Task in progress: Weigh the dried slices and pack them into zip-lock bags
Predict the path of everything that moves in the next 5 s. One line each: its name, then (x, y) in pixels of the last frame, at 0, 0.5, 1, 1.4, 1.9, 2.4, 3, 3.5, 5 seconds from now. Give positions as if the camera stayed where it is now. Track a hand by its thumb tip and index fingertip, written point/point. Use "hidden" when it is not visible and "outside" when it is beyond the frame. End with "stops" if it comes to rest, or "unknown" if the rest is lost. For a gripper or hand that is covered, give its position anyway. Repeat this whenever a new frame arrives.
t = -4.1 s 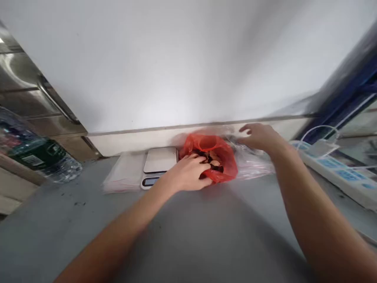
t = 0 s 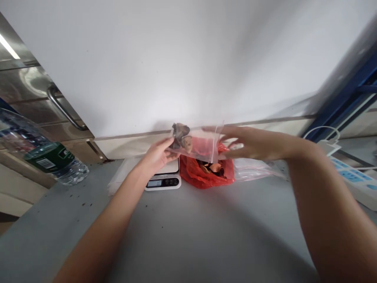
clear zip-lock bag: (196, 141) (210, 142) (218, 127) (195, 149) (149, 157) (103, 174) (125, 175) (122, 174) (122, 174)
clear zip-lock bag: (253, 167) (253, 167) (253, 167) (253, 167) (253, 167) (253, 167) (253, 167) hidden (249, 153)
left hand: (177, 138)/(177, 141) (196, 123)/(202, 126) (203, 109)/(207, 115) (185, 132)/(180, 141) (138, 135)/(136, 161) (91, 153)/(104, 167) (138, 169)/(143, 163) (148, 155)/(155, 153) (201, 160)/(200, 159)
right hand: (215, 156)/(197, 136) (237, 152)/(226, 145) (223, 150)/(220, 147) (209, 147)/(220, 147) (170, 152)/(187, 156) (127, 163)/(129, 170) (125, 198)/(128, 192) (181, 152)/(178, 158) (250, 138)/(240, 131)

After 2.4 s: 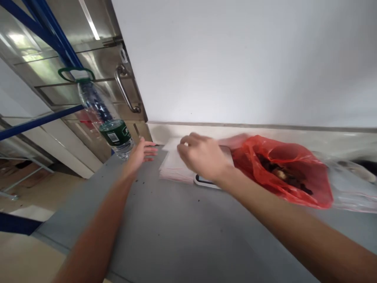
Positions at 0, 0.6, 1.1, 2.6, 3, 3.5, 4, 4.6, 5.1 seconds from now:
clear zip-lock bag: (176, 155) (180, 160) (196, 160) stops
clear zip-lock bag: (350, 185) (350, 185) hidden (365, 169) (374, 159) (255, 152) (267, 162) (259, 169) (265, 149)
red plastic bag of dried slices: (282, 171) (282, 171) (286, 171) (301, 171) (338, 178) stops
left hand: (149, 131)/(155, 147) (183, 156)/(186, 151) (206, 144)/(208, 144) (271, 162)/(264, 161) (246, 121)/(252, 127) (237, 141)/(227, 128) (277, 172)/(266, 173) (256, 167)/(250, 176) (255, 143)/(253, 151)
right hand: (184, 148)/(181, 156) (173, 182)/(173, 177) (263, 148)/(249, 154) (371, 148)/(344, 136) (369, 132)/(345, 116) (285, 166)/(301, 169) (265, 161)/(274, 167) (266, 167)/(275, 176) (267, 153)/(258, 154)

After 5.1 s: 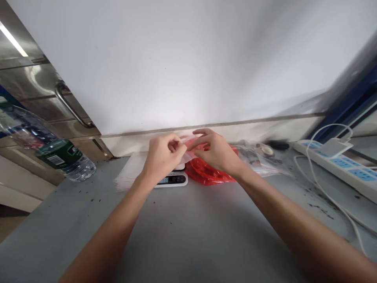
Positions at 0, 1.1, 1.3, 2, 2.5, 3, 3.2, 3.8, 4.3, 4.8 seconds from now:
clear zip-lock bag: (187, 149) (214, 133) (218, 130) (223, 129) (228, 131) (215, 118) (213, 128) (173, 149) (120, 169) (133, 170)
left hand: (181, 146)/(181, 153) (207, 120)/(206, 121) (215, 118)/(217, 117) (220, 117)/(223, 113) (214, 137)/(214, 137) (204, 115)/(202, 104) (198, 120)/(195, 114) (155, 125)/(152, 142) (110, 150)/(121, 160) (130, 162)/(137, 160)
right hand: (196, 151)/(188, 154) (232, 153)/(249, 156) (229, 153)/(236, 151) (229, 143)/(232, 147) (228, 141)/(230, 145) (226, 128)/(229, 129) (226, 119)/(226, 115) (186, 148)/(200, 146) (135, 154)/(135, 158) (134, 185)/(136, 189)

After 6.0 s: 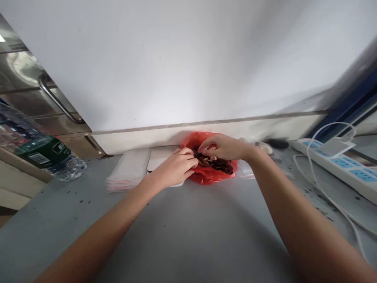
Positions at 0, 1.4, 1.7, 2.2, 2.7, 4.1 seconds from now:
clear zip-lock bag: (262, 155) (262, 155) (256, 155) (236, 139) (183, 144) (183, 146)
left hand: (194, 168)/(193, 175) (214, 176)/(206, 187) (218, 162)/(212, 174) (215, 149)/(210, 120) (168, 123)/(157, 131) (185, 152)/(183, 159)
right hand: (205, 153)/(203, 160) (247, 151)/(240, 146) (255, 155)/(245, 147) (247, 132)/(247, 125) (202, 150)/(208, 152) (189, 150)/(199, 153)

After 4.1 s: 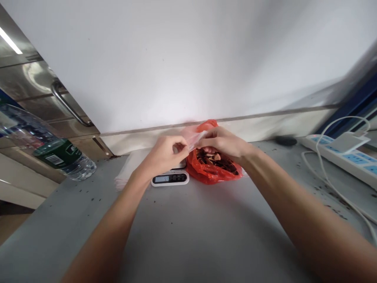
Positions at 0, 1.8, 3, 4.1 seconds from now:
clear zip-lock bag: (188, 144) (210, 129) (203, 135) (121, 162)
left hand: (190, 150)/(188, 157) (196, 111)/(196, 115) (188, 122)/(183, 132) (103, 153)/(114, 163)
right hand: (194, 148)/(204, 151) (240, 151)/(249, 155) (219, 127)/(227, 127) (132, 165)/(131, 171)

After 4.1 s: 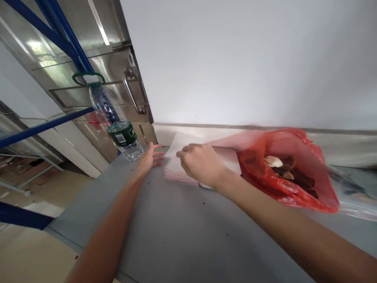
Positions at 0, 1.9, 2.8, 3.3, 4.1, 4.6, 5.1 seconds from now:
clear zip-lock bag: (184, 151) (212, 159) stops
clear zip-lock bag: (353, 193) outside (279, 156) (282, 173) (270, 158) (281, 149) (289, 148)
red plastic bag of dried slices: (287, 171) (313, 172) (327, 179) stops
left hand: (159, 138)/(163, 149) (312, 169)/(278, 181) (251, 137)/(244, 137) (299, 172)/(283, 179) (248, 146)/(249, 157) (250, 121)/(250, 125) (265, 122)/(255, 118)
right hand: (187, 156)/(181, 161) (365, 165)/(342, 150) (328, 163)/(332, 170) (297, 162)/(301, 171) (279, 154)/(313, 158) (274, 167)/(257, 139) (365, 185)/(340, 179)

